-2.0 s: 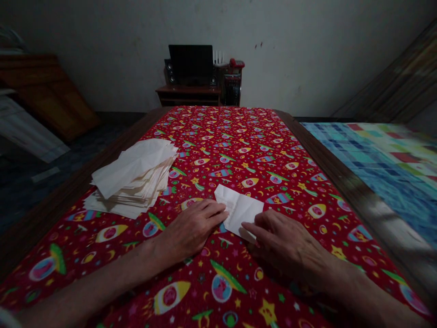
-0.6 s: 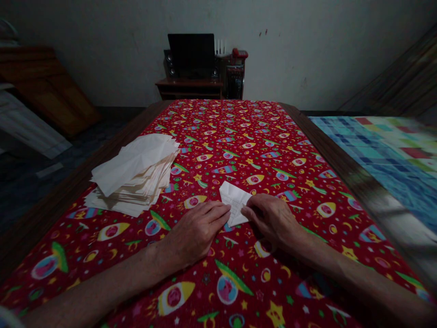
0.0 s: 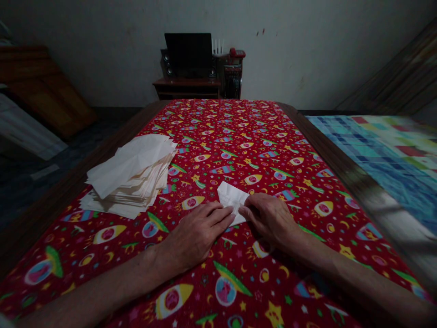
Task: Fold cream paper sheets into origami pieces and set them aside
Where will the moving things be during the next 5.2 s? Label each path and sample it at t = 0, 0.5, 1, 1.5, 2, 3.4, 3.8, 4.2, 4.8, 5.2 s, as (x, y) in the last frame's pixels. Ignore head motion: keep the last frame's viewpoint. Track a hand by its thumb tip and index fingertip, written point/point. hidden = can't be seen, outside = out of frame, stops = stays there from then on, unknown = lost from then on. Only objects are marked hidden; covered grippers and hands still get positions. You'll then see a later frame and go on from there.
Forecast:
left hand: (214, 230)/(237, 217) (216, 230)/(239, 217) (212, 236)/(237, 226) (215, 238)/(238, 222) (212, 238)/(237, 224) (231, 210)/(239, 186) (229, 208)/(231, 189) (229, 208)/(232, 187) (231, 201)/(235, 188) (233, 202)/(232, 190)
right hand: (243, 208)/(251, 215) (243, 208)/(250, 214) (243, 208)/(249, 213) (250, 250)/(234, 232) (269, 244)/(252, 225) (256, 215)/(261, 204) (256, 211)/(263, 207) (261, 209)/(260, 205) (252, 209)/(258, 208) (254, 209)/(256, 210)

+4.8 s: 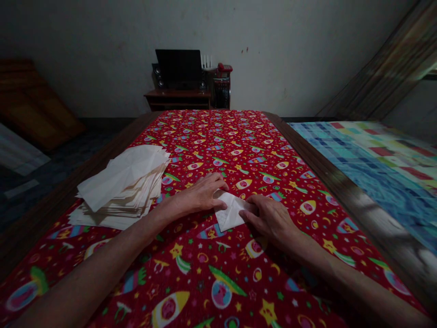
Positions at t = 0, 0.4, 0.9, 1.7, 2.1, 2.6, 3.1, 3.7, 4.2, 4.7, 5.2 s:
folded cream paper: (232, 210) (231, 211) (231, 210) (232, 208) (232, 208) (232, 208) (231, 209) (233, 209) (232, 201) (224, 206) (223, 218)
left hand: (224, 206)/(227, 194) (226, 207)/(225, 195) (218, 199)/(221, 203) (222, 236)/(240, 218) (220, 233)/(232, 213) (213, 230)/(225, 211) (218, 202)/(216, 193) (217, 205)/(211, 197) (213, 189)/(205, 194) (206, 199)/(206, 204) (199, 224)/(209, 222)
right hand: (244, 212)/(250, 211) (246, 212)/(248, 213) (249, 222)/(247, 222) (251, 231)/(246, 228) (255, 241)/(245, 221) (256, 239)/(246, 221) (251, 221)/(255, 219) (251, 219)/(256, 210) (256, 205)/(253, 202) (252, 212)/(245, 213) (250, 227)/(243, 225)

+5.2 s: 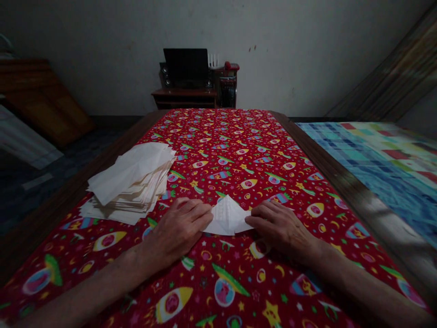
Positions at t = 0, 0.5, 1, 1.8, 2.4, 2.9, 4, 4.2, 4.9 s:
folded cream paper: (227, 217) (226, 210) (227, 210) (230, 208) (230, 209) (230, 209) (231, 210) (230, 210) (224, 208)
left hand: (204, 221)/(213, 220) (207, 216)/(207, 223) (207, 211)/(201, 219) (225, 242)/(237, 218) (223, 242)/(236, 219) (219, 242)/(231, 221) (223, 241)/(235, 221) (211, 241)/(225, 220) (195, 221)/(209, 206)
right hand: (254, 227)/(247, 224) (254, 220)/(251, 227) (249, 214)/(257, 224) (249, 214)/(257, 224) (253, 216)/(247, 205) (250, 247)/(237, 223) (257, 246)/(244, 228) (257, 245)/(245, 229) (239, 220)/(235, 219)

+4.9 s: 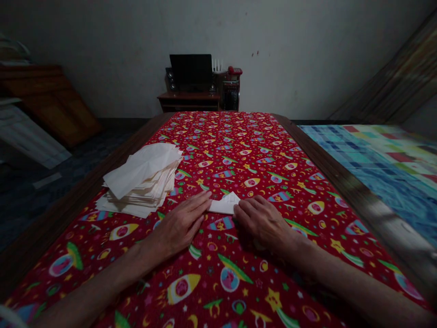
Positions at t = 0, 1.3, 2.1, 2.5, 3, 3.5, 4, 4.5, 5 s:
folded cream paper: (228, 204) (227, 192) (233, 206) stops
left hand: (201, 216)/(214, 202) (222, 203)/(223, 209) (219, 206)/(231, 197) (219, 208)/(236, 199) (226, 217)/(233, 215) (227, 219)/(230, 216) (225, 212)/(228, 210) (223, 203)/(218, 207) (219, 205)/(215, 208)
right hand: (242, 216)/(239, 215) (238, 205)/(240, 209) (247, 206)/(243, 204) (247, 207)/(243, 208) (247, 209)/(245, 210) (244, 216)/(240, 212) (242, 212)/(241, 215) (241, 203)/(247, 211) (243, 204)/(248, 210)

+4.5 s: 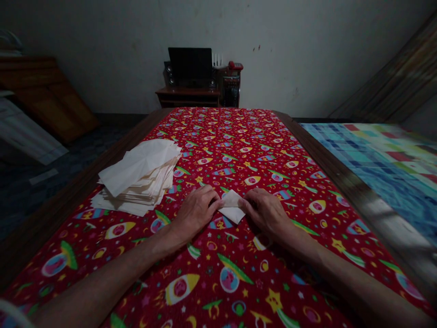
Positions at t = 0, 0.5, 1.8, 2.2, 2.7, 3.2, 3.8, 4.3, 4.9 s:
left hand: (222, 201)/(217, 205) (219, 203)/(215, 206) (213, 208)/(233, 202) (207, 210)/(232, 202) (202, 212)/(225, 205) (205, 213)/(223, 206) (219, 206)/(228, 203) (226, 206)/(225, 206) (225, 206)/(228, 207)
right hand: (242, 202)/(247, 209) (244, 202)/(248, 209) (249, 204)/(252, 210) (252, 208)/(247, 206) (264, 225)/(247, 207) (262, 223)/(247, 206) (257, 218)/(246, 206) (248, 210)/(249, 209) (250, 209)/(252, 213)

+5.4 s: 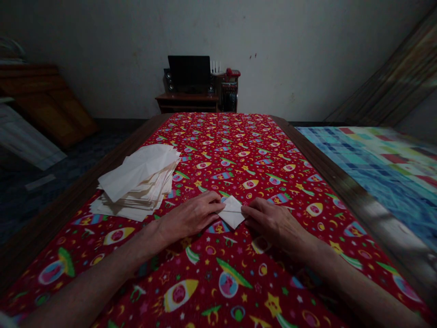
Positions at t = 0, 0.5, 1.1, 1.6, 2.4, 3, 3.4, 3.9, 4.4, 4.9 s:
folded cream paper: (232, 211) (233, 207) (233, 211) (237, 210) (235, 202) (234, 203) (234, 203) (234, 203) (234, 200) (234, 197)
left hand: (219, 216)/(227, 212) (221, 208)/(227, 208) (233, 195)/(235, 201) (244, 195)/(252, 187) (222, 207)/(228, 205) (223, 214)/(231, 216) (219, 213)/(231, 212) (219, 210)/(226, 206) (222, 207)/(226, 205) (225, 203)/(226, 204)
right hand: (250, 221)/(244, 216) (251, 215)/(245, 214) (252, 213)/(245, 209) (255, 215)/(248, 217) (248, 214)/(242, 213) (248, 208)/(240, 207) (248, 209)/(240, 207) (250, 215)/(243, 212) (245, 210)/(239, 206) (247, 206)/(244, 206)

